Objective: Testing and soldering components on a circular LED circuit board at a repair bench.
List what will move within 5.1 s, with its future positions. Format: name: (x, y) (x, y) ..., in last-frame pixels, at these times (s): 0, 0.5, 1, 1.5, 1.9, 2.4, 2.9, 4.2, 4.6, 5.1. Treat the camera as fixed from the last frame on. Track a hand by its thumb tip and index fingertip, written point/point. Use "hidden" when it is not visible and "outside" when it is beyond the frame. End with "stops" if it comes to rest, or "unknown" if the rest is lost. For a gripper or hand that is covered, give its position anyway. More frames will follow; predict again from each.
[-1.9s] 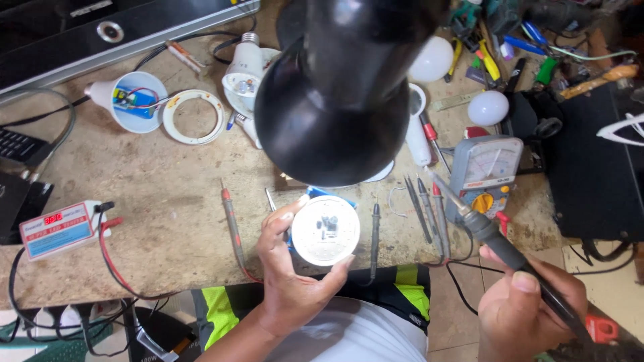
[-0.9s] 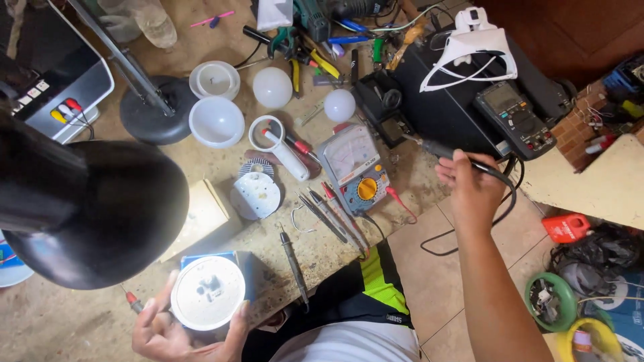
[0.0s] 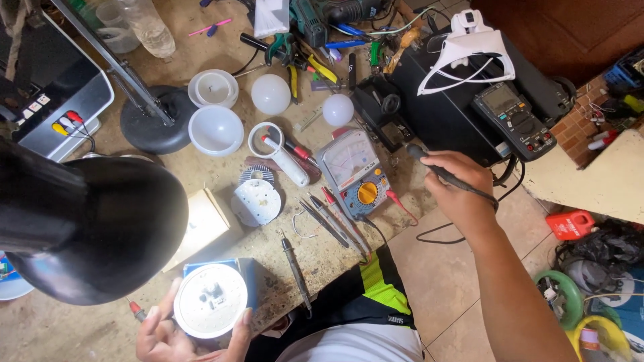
black soldering iron: (439, 171) (443, 156) (452, 158) (455, 178) (425, 174) (460, 187) (383, 237) (304, 310) (314, 312) (323, 310)
white bulb with round LED board: (211, 300) (212, 302) (213, 303) (213, 301) (214, 301) (213, 302) (215, 300) (212, 309) (221, 308) (230, 307)
left hand: (247, 313)/(184, 296) (246, 314)/(155, 318) (246, 315)/(156, 320) (248, 312)/(156, 317) (247, 313)/(157, 318) (247, 316)/(157, 318) (248, 314)/(156, 317) (238, 323)/(155, 328) (250, 320)/(172, 331) (259, 316)/(185, 332)
right hand: (433, 173)/(424, 163) (443, 153)/(446, 153) (453, 151)/(452, 154) (444, 175)/(448, 168) (417, 173)/(415, 164) (479, 194)/(475, 185) (404, 249)/(399, 225) (308, 321)/(299, 311) (323, 325)/(310, 311) (334, 325)/(321, 305)

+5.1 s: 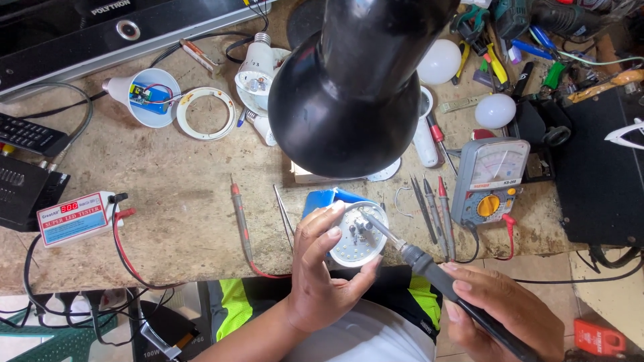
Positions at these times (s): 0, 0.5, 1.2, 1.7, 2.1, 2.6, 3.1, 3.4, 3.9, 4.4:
black soldering iron: (445, 285) (475, 262) (503, 241) (635, 237) (631, 203) (599, 153) (603, 170) (602, 181) (571, 176) (571, 176)
white bulb with round LED board: (357, 234) (346, 228) (334, 220) (327, 217) stops
left hand: (375, 256)/(338, 234) (369, 249)/(316, 221) (360, 247)/(295, 207) (356, 239)/(285, 211) (358, 257)/(280, 216) (242, 249)/(206, 237) (220, 244)/(185, 233) (216, 243)/(184, 231) (243, 240)/(221, 231) (249, 235)/(228, 220)
right hand: (453, 303)/(455, 280) (489, 275)/(495, 255) (530, 256)/(526, 240) (636, 247)/(637, 247) (614, 204)/(608, 200) (587, 152)/(588, 148) (582, 164)/(580, 156) (586, 179)/(586, 171) (566, 219)/(561, 210) (374, 253)/(386, 241)

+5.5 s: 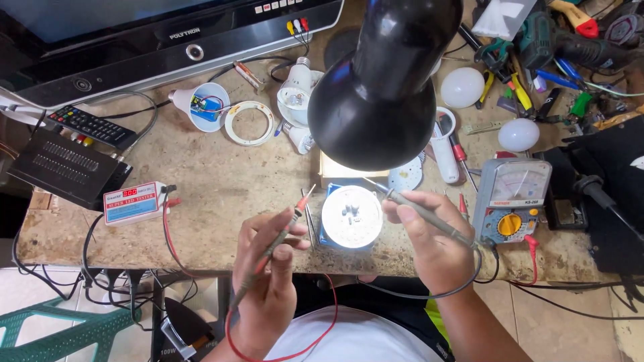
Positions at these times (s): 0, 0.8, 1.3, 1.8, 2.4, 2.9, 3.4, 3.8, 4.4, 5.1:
red-tipped test probe: (274, 244) (292, 233) (293, 232) (293, 233) (291, 235) (290, 227) (285, 228) (279, 223) stops
black-tipped test probe: (431, 217) (415, 214) (418, 207) (414, 203) (414, 200) (429, 213) (422, 232) (423, 227) (420, 228) (417, 227)
left hand: (279, 250)/(288, 215) (314, 222)/(313, 209) (315, 222)/(316, 208) (315, 223)/(317, 209) (314, 223)/(316, 209) (317, 220)/(318, 206) (314, 220)/(318, 209) stops
right hand: (405, 212)/(402, 196) (386, 207)/(384, 199) (381, 200)/(378, 197) (378, 198)/(376, 198) (378, 198)/(375, 200) (401, 202)/(400, 195) (385, 214)/(393, 198) (386, 213)/(389, 206) (381, 215)/(384, 210) (378, 214)/(380, 206)

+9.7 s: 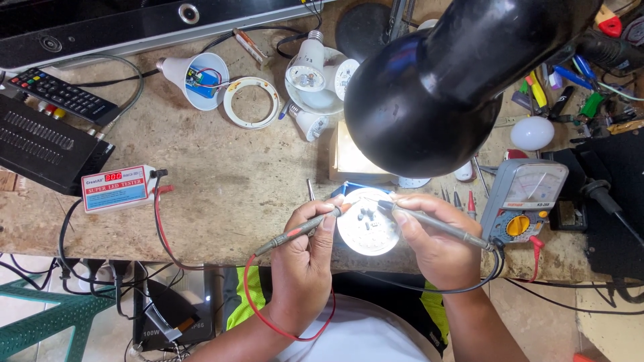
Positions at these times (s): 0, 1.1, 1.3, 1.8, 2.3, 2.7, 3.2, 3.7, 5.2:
red-tipped test probe: (300, 229) (300, 236) (303, 237) (303, 236) (302, 234) (294, 222) (278, 244) (292, 264) (303, 248)
black-tipped test probe: (439, 224) (448, 241) (448, 242) (445, 240) (446, 238) (447, 227) (481, 245) (415, 233) (417, 237)
left hand: (328, 220)/(336, 211) (331, 225)/(338, 217) (334, 227)/(341, 216) (334, 227)/(340, 216) (331, 224)/(337, 216) (325, 215)/(332, 207) (297, 237)/(300, 220) (314, 249)/(307, 226) (339, 236)/(323, 215)
right hand: (400, 214)/(400, 205) (408, 224)/(411, 218) (407, 225)/(410, 221) (405, 226)/(407, 219) (407, 221)/(410, 217) (415, 211)/(418, 204) (455, 222)/(457, 211) (368, 263)/(398, 225) (370, 257)/(396, 223)

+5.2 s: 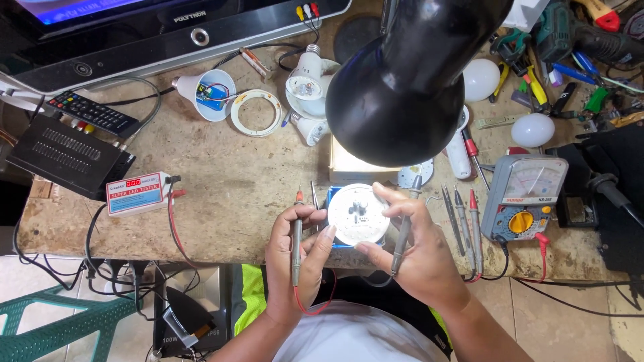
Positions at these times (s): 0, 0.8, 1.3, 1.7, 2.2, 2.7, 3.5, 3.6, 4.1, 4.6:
red-tipped test probe: (297, 241) (293, 238) (291, 228) (289, 227) (280, 232) (288, 258) (301, 273) (298, 268) (312, 240) (321, 241)
black-tipped test probe: (404, 229) (419, 237) (412, 232) (405, 237) (432, 241) (433, 232) (418, 195) (424, 197) (432, 203) (430, 202)
left hand: (330, 230)/(315, 211) (328, 230)/(312, 210) (328, 224)/(308, 202) (326, 223)/(307, 201) (301, 216)/(295, 197) (304, 242)/(301, 218) (325, 259)/(326, 239) (323, 253)/(326, 233) (336, 227)/(336, 209) (341, 226)/(338, 208)
right hand: (360, 249)/(384, 216) (373, 252)/(399, 220) (358, 251)/(398, 225) (357, 250)/(394, 235) (403, 240)/(407, 214) (408, 221)/(416, 202) (391, 191)/(384, 189) (393, 192)/(389, 190) (400, 192)/(393, 193) (398, 193)/(392, 194)

